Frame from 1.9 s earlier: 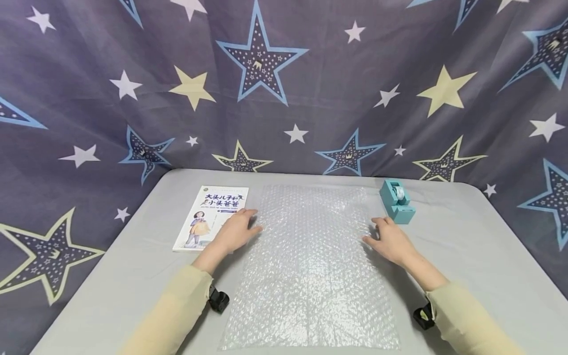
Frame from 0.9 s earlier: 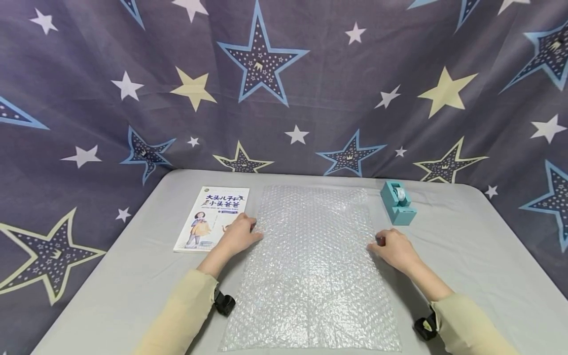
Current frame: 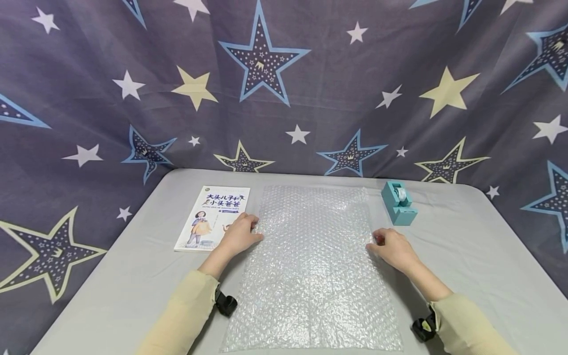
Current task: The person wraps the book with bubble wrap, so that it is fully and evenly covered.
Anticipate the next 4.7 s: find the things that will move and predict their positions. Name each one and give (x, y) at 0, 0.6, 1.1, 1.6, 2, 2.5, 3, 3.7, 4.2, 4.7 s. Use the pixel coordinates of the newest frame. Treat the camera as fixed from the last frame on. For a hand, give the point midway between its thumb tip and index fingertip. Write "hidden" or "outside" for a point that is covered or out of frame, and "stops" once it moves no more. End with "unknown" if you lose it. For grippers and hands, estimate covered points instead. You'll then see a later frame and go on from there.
left hand: (256, 228) (256, 228) (256, 226) (254, 228) (252, 229) (252, 229) (252, 231) (252, 236) (252, 244) (251, 251)
right hand: (364, 240) (363, 239) (362, 237) (362, 232) (361, 227) (359, 223) (359, 218) (357, 213) stops

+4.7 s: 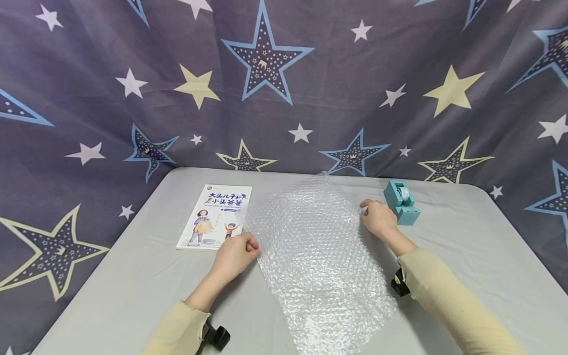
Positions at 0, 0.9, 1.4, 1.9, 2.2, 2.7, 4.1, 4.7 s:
left hand: (253, 250) (252, 256) (251, 256) (251, 256) (249, 255) (242, 243) (205, 222) (196, 218)
right hand: (357, 209) (356, 212) (357, 213) (358, 214) (356, 213) (341, 213) (263, 216) (246, 226)

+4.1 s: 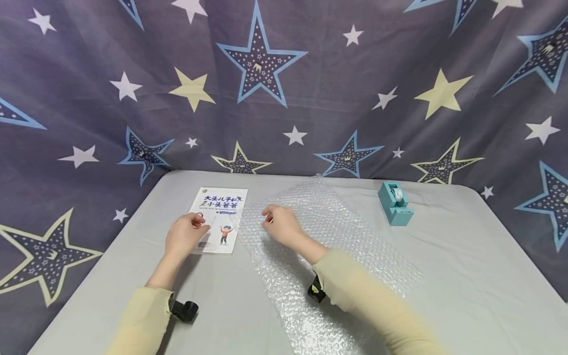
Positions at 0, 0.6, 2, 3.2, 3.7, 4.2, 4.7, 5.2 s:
white children's book: (212, 219) (212, 219) (212, 219) (208, 215) (205, 209) (200, 200) (207, 194) (222, 194)
left hand: (200, 224) (192, 221) (186, 223) (179, 213) (176, 208) (170, 203) (175, 201) (189, 202)
right hand: (258, 218) (242, 228) (229, 236) (231, 235) (228, 232) (226, 219) (231, 209) (246, 206)

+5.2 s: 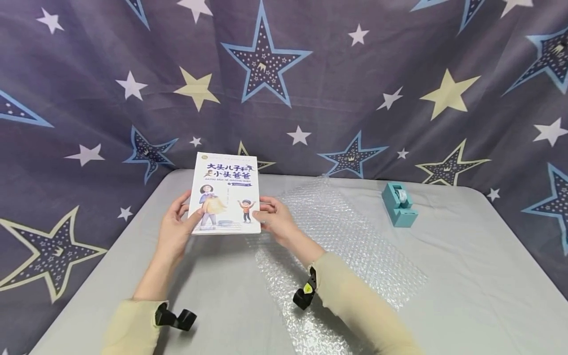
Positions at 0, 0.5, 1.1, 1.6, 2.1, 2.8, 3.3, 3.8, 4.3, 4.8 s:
white children's book: (225, 193) (247, 196) (271, 202) (287, 209) (297, 213) (313, 225) (317, 233) (323, 237) stops
left hand: (192, 200) (214, 203) (240, 210) (255, 215) (266, 220) (278, 234) (284, 240) (290, 245) stops
right hand: (250, 205) (269, 209) (293, 213) (309, 216) (319, 221) (334, 233) (339, 239) (344, 242) (342, 245) (345, 246)

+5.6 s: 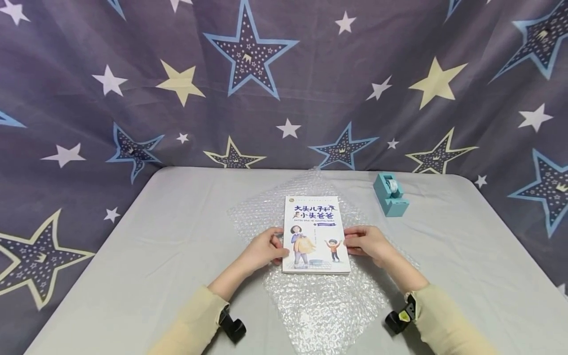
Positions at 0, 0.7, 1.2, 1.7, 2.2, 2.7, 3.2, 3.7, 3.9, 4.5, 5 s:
left hand: (281, 241) (277, 226) (278, 211) (282, 198) (285, 191) (281, 190) (281, 190) (280, 188) (280, 186) (281, 187) (285, 183)
right hand: (338, 236) (335, 223) (335, 211) (333, 197) (330, 192) (330, 190) (330, 190) (329, 189) (330, 188) (328, 190) (322, 189)

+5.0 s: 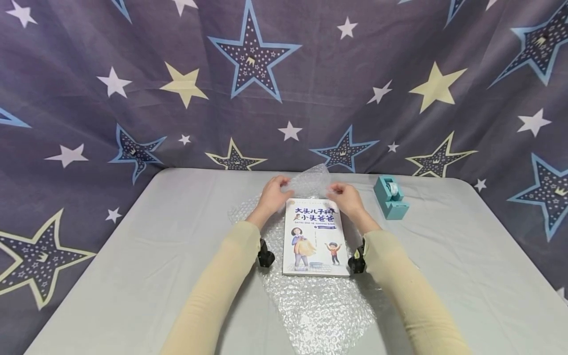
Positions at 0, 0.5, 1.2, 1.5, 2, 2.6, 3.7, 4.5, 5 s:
left hand: (286, 185) (288, 186) (288, 196) (288, 201) (288, 208) (289, 212) (304, 213) stops
right hand: (323, 191) (323, 193) (326, 200) (327, 204) (326, 209) (325, 212) (321, 218) (320, 220) (323, 235)

